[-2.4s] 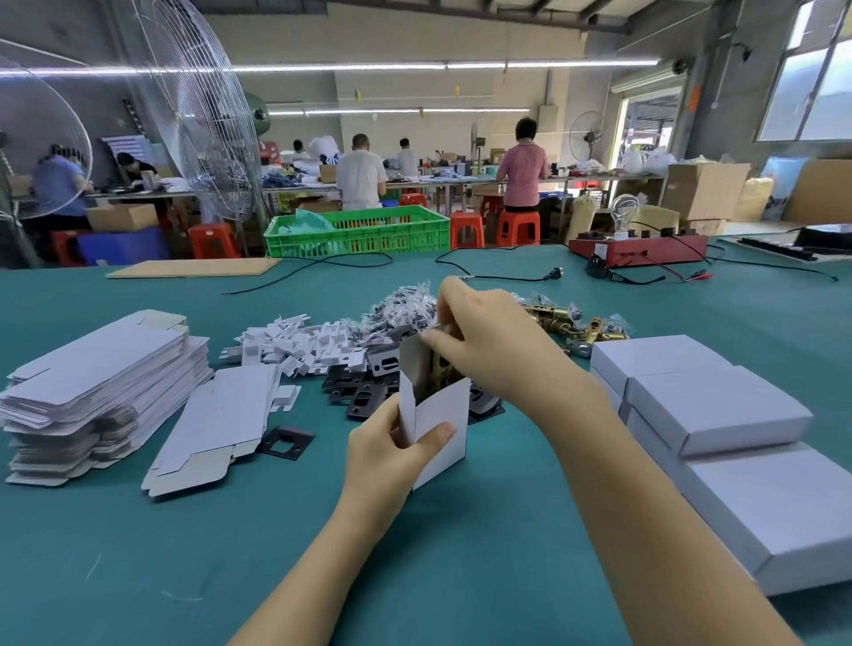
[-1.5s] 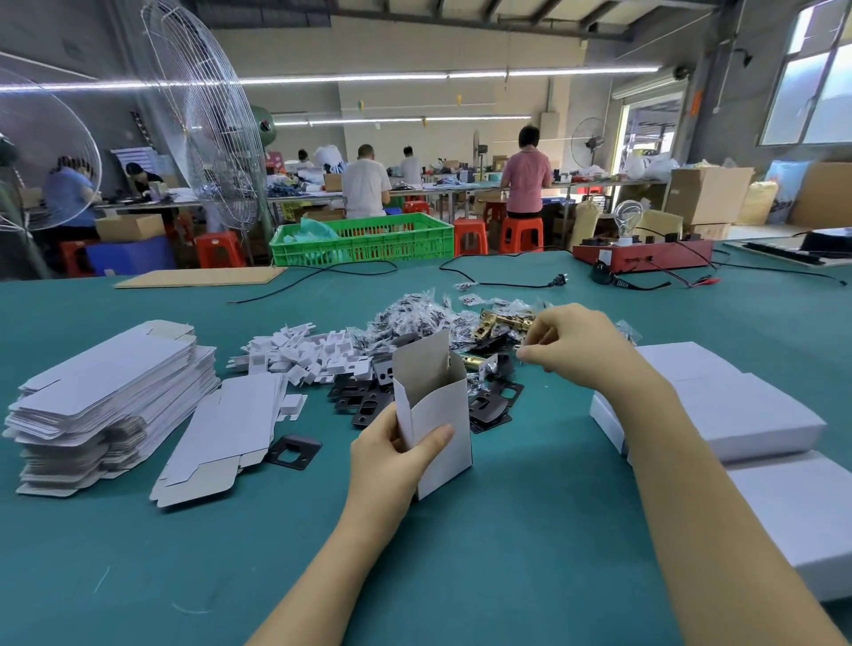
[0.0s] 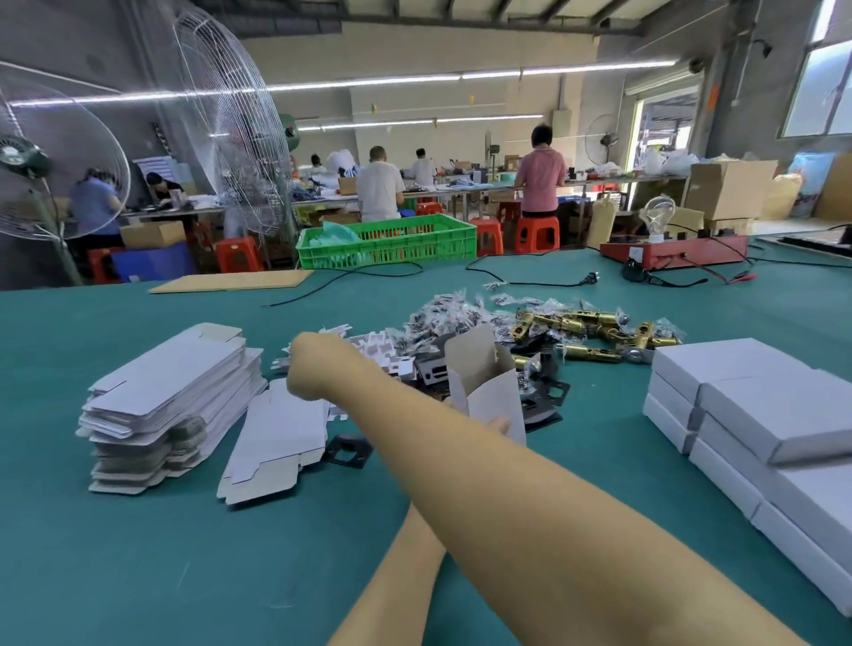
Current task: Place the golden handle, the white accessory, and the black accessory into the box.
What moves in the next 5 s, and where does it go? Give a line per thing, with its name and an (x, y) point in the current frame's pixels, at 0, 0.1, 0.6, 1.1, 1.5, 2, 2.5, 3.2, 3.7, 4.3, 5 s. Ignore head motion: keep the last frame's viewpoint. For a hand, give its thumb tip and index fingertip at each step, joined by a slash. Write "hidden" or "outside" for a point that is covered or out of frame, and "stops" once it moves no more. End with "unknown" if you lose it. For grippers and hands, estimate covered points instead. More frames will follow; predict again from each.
white cardboard box: hidden hidden hidden (489, 418) (493, 413) (497, 414) (507, 429) (484, 406) (485, 407) (494, 411) (493, 410)
white plastic accessory: (335, 412) (343, 406) (390, 368) (467, 305) (593, 337) (528, 335) (492, 384) hidden hidden hidden hidden
black metal plate: hidden hidden hidden hidden hidden hidden hidden (553, 398) (552, 398) (565, 324) (555, 320)

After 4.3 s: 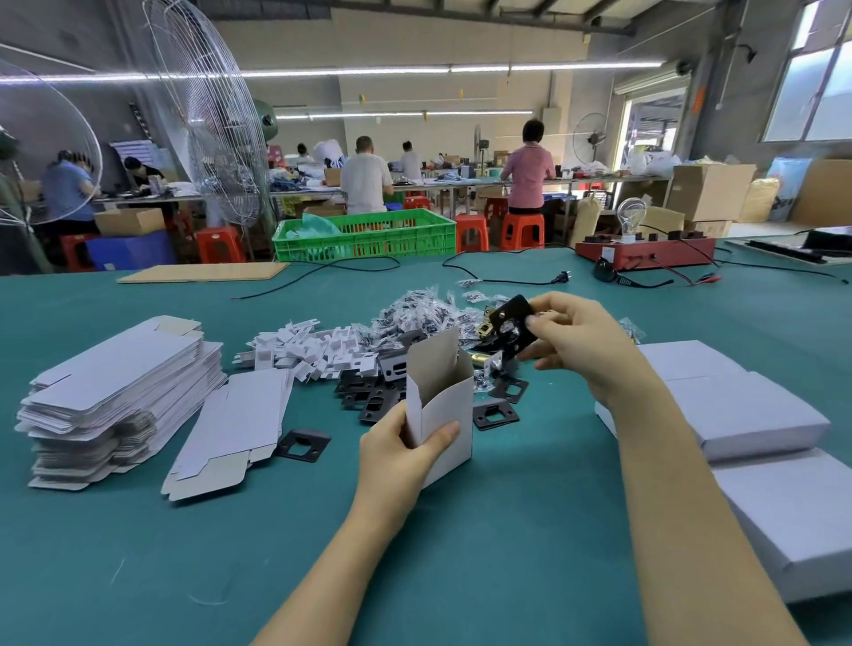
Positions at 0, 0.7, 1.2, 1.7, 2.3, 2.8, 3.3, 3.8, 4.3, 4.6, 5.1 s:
white cardboard box: (439, 409) (437, 408) (437, 407) (437, 410) (434, 414) (429, 407) (403, 396) (420, 400) stops
black metal plate: (511, 324) (496, 320) (476, 307) (457, 342) hidden hidden hidden hidden hidden hidden hidden
left hand: (456, 425)/(445, 410) (457, 425)/(446, 404) (457, 423)/(444, 405) (456, 424)/(443, 399) (452, 428)/(442, 402) (449, 423)/(437, 403) (424, 407)/(411, 409) (445, 415)/(429, 402) stops
right hand: (528, 320)/(517, 319) (527, 307)/(497, 309) (485, 308)/(483, 299) (471, 330)/(460, 324) (438, 351)/(427, 344) (547, 329)/(543, 341) (475, 393)/(473, 380) (480, 396)/(479, 381) (479, 399)/(477, 387) (497, 385)/(497, 386) (487, 408)/(476, 399)

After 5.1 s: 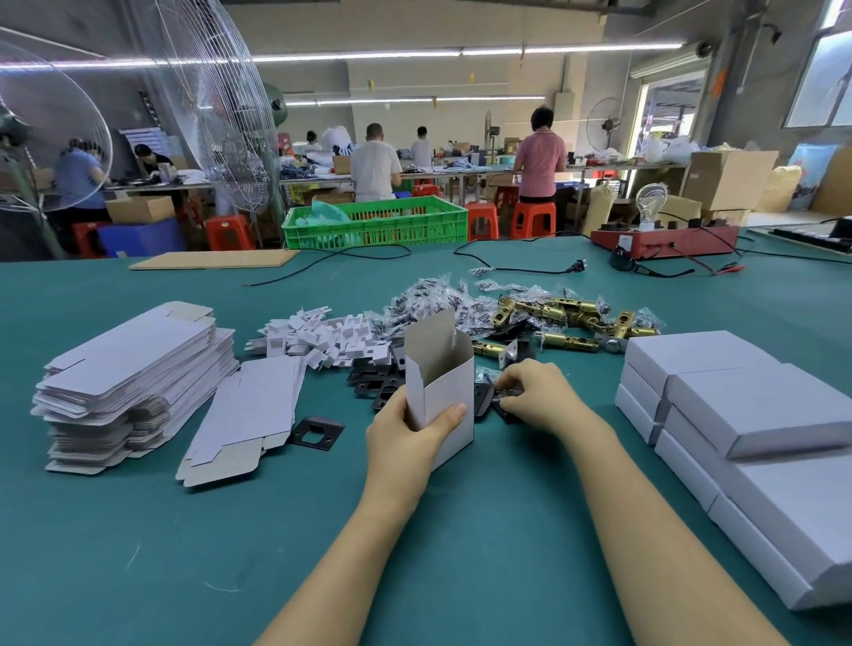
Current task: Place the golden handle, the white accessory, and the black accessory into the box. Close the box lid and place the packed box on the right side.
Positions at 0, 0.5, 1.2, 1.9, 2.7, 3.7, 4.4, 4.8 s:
white cardboard box: (441, 389) (439, 389) (443, 402) (467, 415) (478, 406) (474, 416) (481, 427) (476, 422)
black plate with square hole: (507, 405) (529, 415) (529, 415) (529, 415) hidden hidden hidden hidden
small clear bag of screws: (504, 377) (500, 371) (444, 354) (458, 365) hidden hidden hidden hidden
left hand: (460, 406)/(447, 390) (460, 407)/(446, 387) (467, 410)/(455, 393) (487, 420)/(479, 395) (502, 425)/(479, 377) (449, 370)/(456, 344) (453, 359)/(471, 365) (445, 369)/(466, 358)
right hand: (505, 398)/(493, 389) (511, 367)/(503, 360) (451, 332)/(433, 330) (459, 350)/(450, 347) (523, 359)/(466, 384) (493, 364)/(466, 357) (510, 353)/(488, 364) (502, 375)/(504, 359)

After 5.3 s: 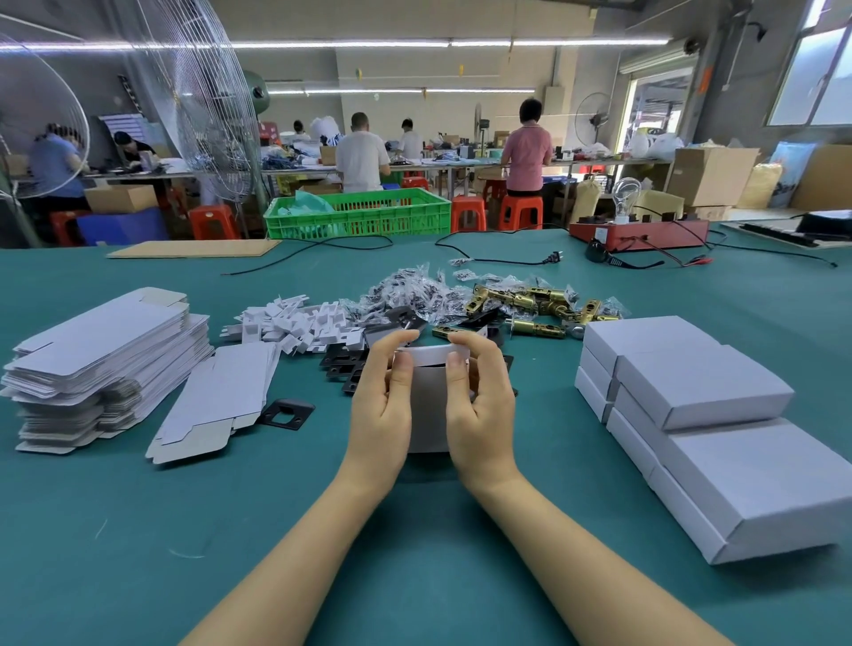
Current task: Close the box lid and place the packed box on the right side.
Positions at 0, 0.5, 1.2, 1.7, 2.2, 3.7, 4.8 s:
white cardboard box: (429, 398) (426, 401) (430, 402) (429, 396) (453, 404) (749, 448) (774, 448)
left hand: (407, 355)/(423, 335) (406, 356)/(423, 344) (409, 361)/(421, 362) (418, 378)/(402, 338) (438, 394)/(440, 364) (420, 385)/(432, 409) (417, 396)/(427, 405)
right hand: (453, 355)/(447, 336) (454, 355)/(448, 346) (455, 360)/(447, 359) (439, 361)/(445, 360) (474, 356)/(484, 367) (696, 459)/(753, 367) (443, 409)/(455, 434)

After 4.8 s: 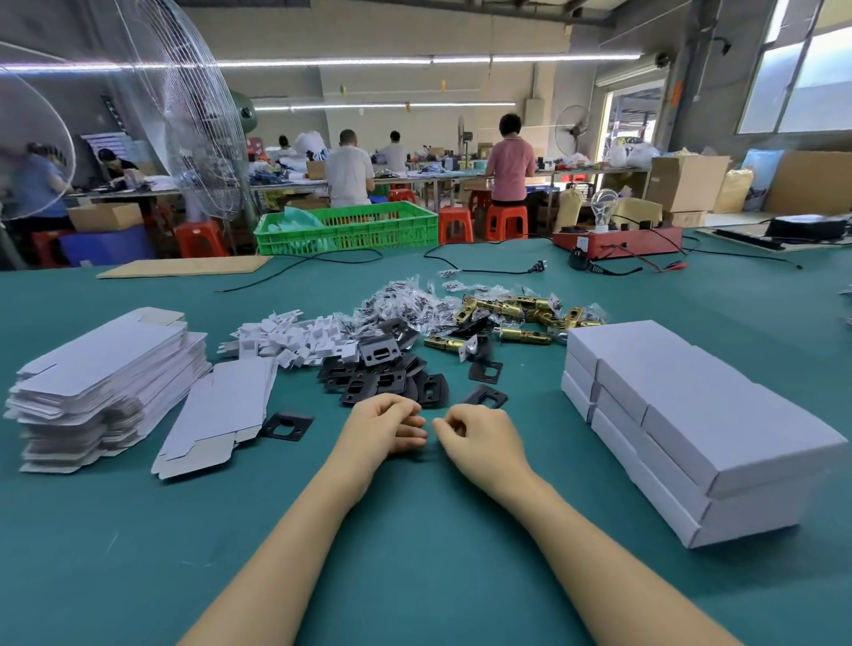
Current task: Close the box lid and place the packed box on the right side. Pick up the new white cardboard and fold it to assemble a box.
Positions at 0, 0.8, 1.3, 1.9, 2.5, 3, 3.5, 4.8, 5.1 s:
white cardboard box blank: (221, 410) (227, 404) (484, 369) (462, 372) (439, 349) (435, 348) (444, 348) (443, 380) (429, 384)
left hand: (410, 404)/(420, 412) (274, 425)/(268, 427) (457, 402)/(445, 405) (432, 412)/(427, 386) (421, 406)/(419, 368) (438, 414)/(431, 369) (432, 411)/(436, 375) (433, 412)/(442, 398) (421, 381)/(424, 377)
right hand: (435, 416)/(447, 439) (447, 404)/(450, 430) (465, 365)/(456, 411) (469, 371)/(459, 376) (442, 403)/(462, 345) (451, 410)/(467, 338) (459, 391)/(479, 333) (461, 364)/(454, 375) (446, 375)/(438, 377)

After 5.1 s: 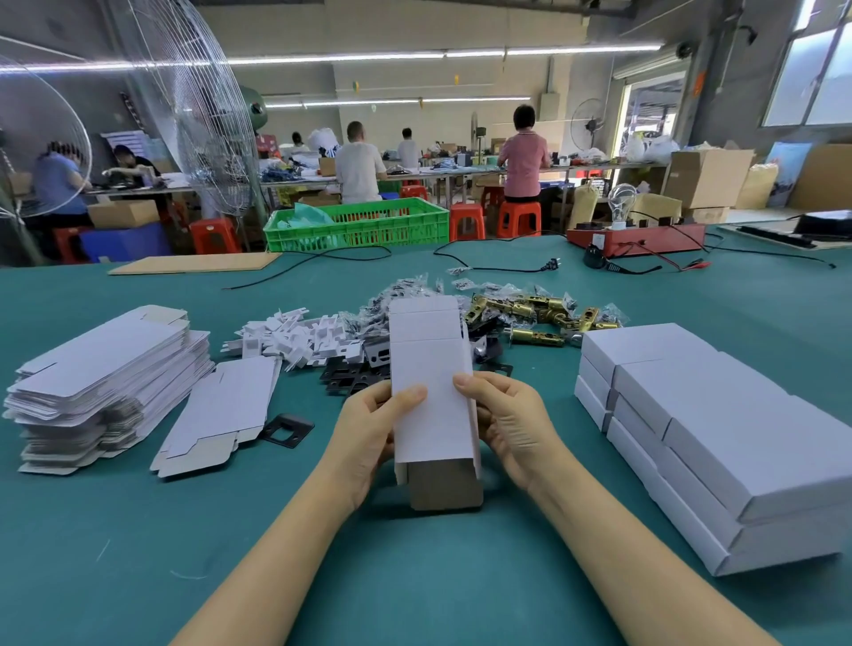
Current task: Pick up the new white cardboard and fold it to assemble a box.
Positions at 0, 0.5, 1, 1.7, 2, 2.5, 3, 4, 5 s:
white cardboard box blank: (434, 393) (412, 349) (455, 329) (454, 380) (448, 388) (435, 383) (434, 393) (436, 408) (438, 413)
left hand: (427, 388)/(431, 383) (410, 369)/(393, 382) (448, 405)/(425, 359) (441, 376)/(436, 380) (445, 380)/(429, 351) (390, 313)/(451, 320) (404, 348)/(441, 316) (403, 344)/(420, 340) (410, 328)/(420, 312)
right hand: (454, 382)/(445, 383) (439, 356)/(447, 338) (431, 343)/(450, 362) (460, 343)/(454, 329) (476, 320)/(445, 337) (482, 316)/(431, 316) (467, 320)/(423, 324) (463, 334)/(446, 333) (451, 326)/(439, 314)

